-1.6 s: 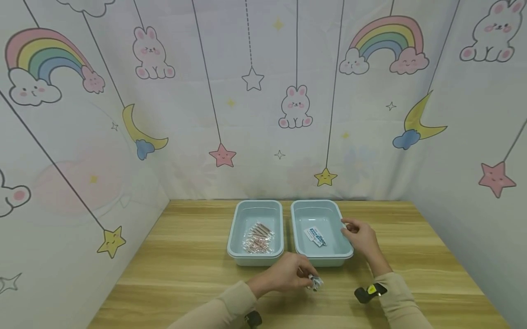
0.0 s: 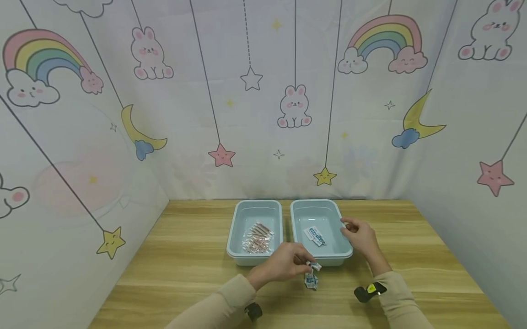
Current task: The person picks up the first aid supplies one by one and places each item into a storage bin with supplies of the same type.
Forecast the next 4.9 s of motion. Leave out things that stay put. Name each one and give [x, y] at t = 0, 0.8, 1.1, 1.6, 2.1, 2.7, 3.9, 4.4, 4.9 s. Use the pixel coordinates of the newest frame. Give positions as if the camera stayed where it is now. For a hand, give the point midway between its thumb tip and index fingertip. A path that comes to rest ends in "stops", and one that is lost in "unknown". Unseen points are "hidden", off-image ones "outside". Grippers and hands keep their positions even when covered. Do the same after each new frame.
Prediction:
small white and blue wipe packet: [315, 266] [311, 257] [311, 254] [310, 251] [309, 246] [307, 243] [310, 250] stops
left hand: [308, 265] [306, 256] [306, 254] [306, 250] [305, 246] [302, 242] [301, 240] [301, 244] [301, 251]

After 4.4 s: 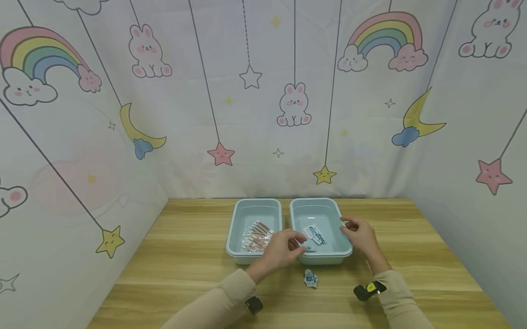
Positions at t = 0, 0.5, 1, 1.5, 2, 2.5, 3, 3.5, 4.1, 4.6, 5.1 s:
left hand: [300, 243] [300, 250] [301, 257] [303, 264] [305, 267] [305, 268] [305, 267] [305, 268] [304, 270] [305, 275] [305, 278]

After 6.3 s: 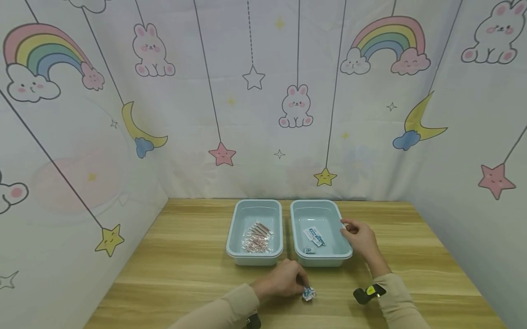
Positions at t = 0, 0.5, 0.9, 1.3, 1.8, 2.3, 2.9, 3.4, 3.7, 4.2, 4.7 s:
crumpled white and blue wipe packet: [309, 293] [309, 292] [310, 292] [310, 291] [309, 283] [308, 274] [307, 265] [307, 257] [308, 252] stops
left hand: [300, 286] [302, 284] [301, 284] [302, 283] [301, 276] [299, 268] [299, 260] [298, 253] [298, 248] [298, 244] [297, 236]

